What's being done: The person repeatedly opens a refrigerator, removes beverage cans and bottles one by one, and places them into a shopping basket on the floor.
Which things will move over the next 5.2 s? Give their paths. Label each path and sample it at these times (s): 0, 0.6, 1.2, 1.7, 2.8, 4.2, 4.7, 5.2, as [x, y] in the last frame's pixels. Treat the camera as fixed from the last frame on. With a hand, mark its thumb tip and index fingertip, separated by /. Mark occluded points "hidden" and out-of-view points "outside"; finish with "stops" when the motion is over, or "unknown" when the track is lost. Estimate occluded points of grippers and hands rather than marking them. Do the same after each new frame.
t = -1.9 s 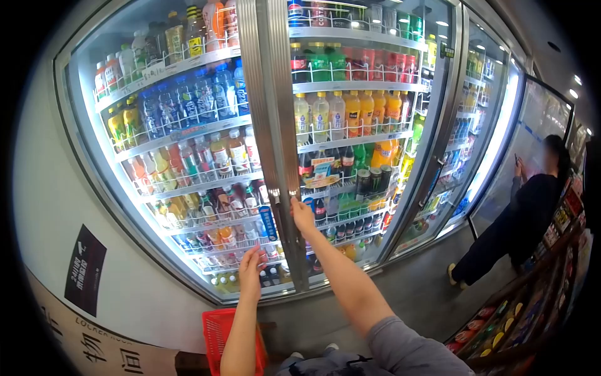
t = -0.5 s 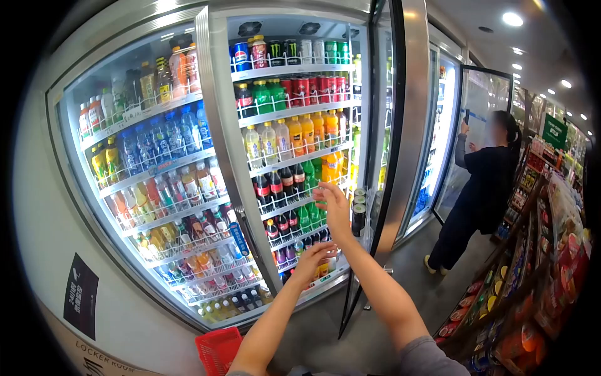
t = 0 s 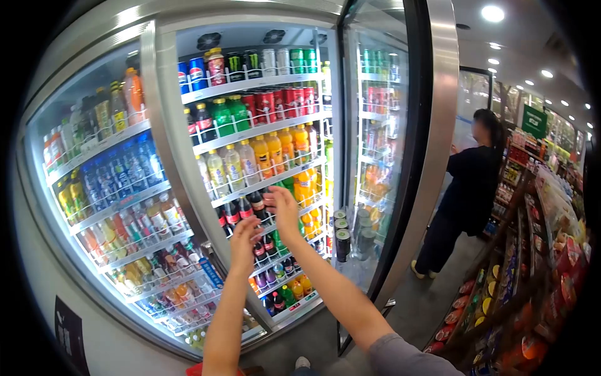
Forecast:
red Coca-Cola can: [300, 102] [300, 102] [300, 102] [300, 102] [300, 100] [294, 119] [285, 143] [261, 152]
left hand: [250, 226]/[254, 218] [287, 169]/[293, 163] [281, 126]/[284, 120] [285, 100]/[286, 92] [294, 102]/[291, 94] [291, 126]/[284, 106] [281, 150]/[276, 133] [259, 162]/[251, 139]
right hand: [276, 192]/[269, 188] [318, 158]/[313, 159] [307, 132]/[306, 131] [305, 106]/[304, 104] [298, 102]/[302, 98] [295, 125]/[304, 109] [286, 151]/[296, 130] [266, 160]/[272, 137]

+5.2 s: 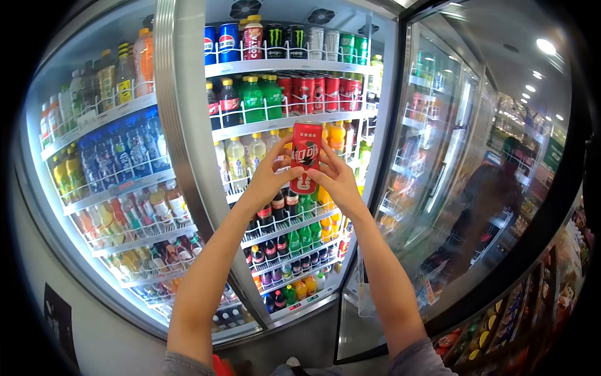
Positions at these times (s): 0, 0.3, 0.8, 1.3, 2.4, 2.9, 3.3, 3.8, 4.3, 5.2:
red Coca-Cola can: [305, 158] [279, 193] [187, 255] [114, 273] [115, 350] [173, 375] outside outside outside outside
left hand: [303, 173]/[294, 139] [278, 209]/[261, 172] [190, 272]/[166, 237] [119, 286]/[102, 262] [122, 357]/[116, 353] outside outside outside outside [165, 357]/[164, 353]
right hand: [313, 172]/[322, 140] [291, 203]/[295, 168] [201, 262]/[197, 223] [124, 279]/[118, 247] [122, 350]/[112, 338] [178, 374]/[169, 367] [200, 375]/[193, 372] [210, 375]/[204, 372] outside/[203, 374] [166, 340]/[166, 338]

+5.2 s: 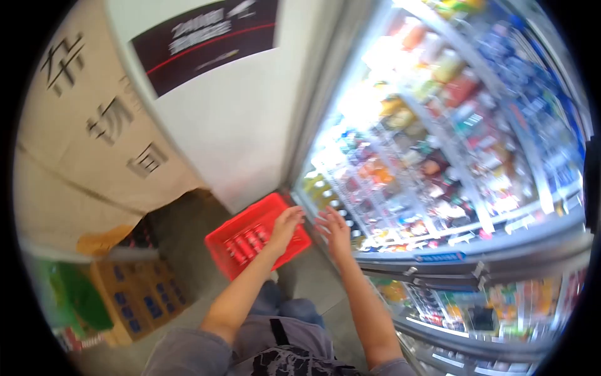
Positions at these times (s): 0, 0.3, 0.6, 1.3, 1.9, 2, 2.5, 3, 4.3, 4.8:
glass refrigerator door: [479, 310] [479, 310] [479, 310] [537, 312] [527, 329] [527, 329] [529, 320] [529, 319] hidden hidden
left hand: [298, 215]/[301, 208] [396, 220]/[399, 214] [461, 266]/[464, 259] [455, 304]/[460, 297] [462, 298]/[466, 295] [470, 297]/[473, 293] [483, 292]/[487, 285] [485, 295]/[488, 284] outside outside
right hand: [330, 215]/[327, 208] [419, 239]/[416, 225] [487, 290]/[489, 274] [483, 286]/[470, 284] stops

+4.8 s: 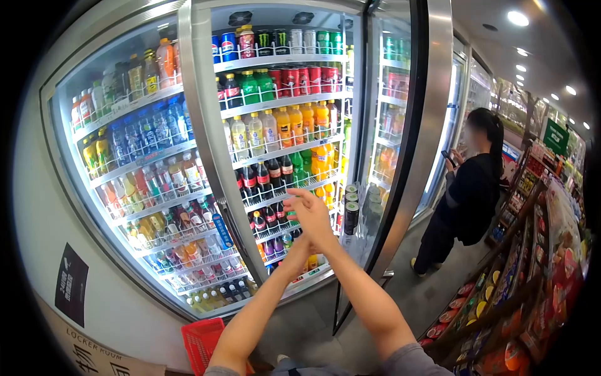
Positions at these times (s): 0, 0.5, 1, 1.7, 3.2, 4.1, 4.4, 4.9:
glass refrigerator door: [394, 164] [470, 171] stops
red Coca-Cola can: [333, 80] [333, 80] [333, 80] [333, 80] [336, 73] [333, 84] [329, 98] [323, 110]
left hand: [312, 230]/[323, 228] [271, 162]/[282, 159] [281, 112]/[289, 113] [311, 82]/[315, 77] [327, 77]/[329, 72] [329, 90]/[324, 74] [323, 102]/[319, 89] [312, 113]/[312, 100]
right hand: [292, 199]/[289, 191] [309, 146]/[306, 142] [314, 111]/[312, 111] [329, 94]/[330, 93] [334, 74]/[337, 73] [331, 78]/[338, 77] [328, 99]/[335, 89] [321, 109]/[330, 99]

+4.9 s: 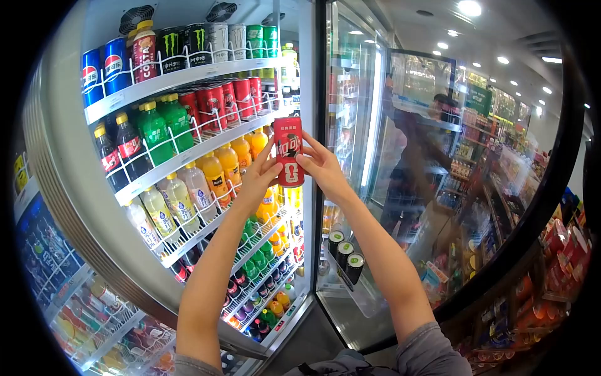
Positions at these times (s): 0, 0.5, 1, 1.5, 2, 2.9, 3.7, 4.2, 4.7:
red Coca-Cola can: [288, 151] [283, 173] [263, 230] [207, 336] outside hidden outside outside outside
left hand: [281, 165]/[271, 139] [280, 190]/[265, 158] [262, 254]/[232, 218] [220, 363]/[168, 326] outside/[136, 373] unknown
right hand: [299, 157]/[303, 133] [295, 181]/[298, 152] [280, 236]/[272, 195] [228, 341]/[198, 293] outside/[146, 350] unknown

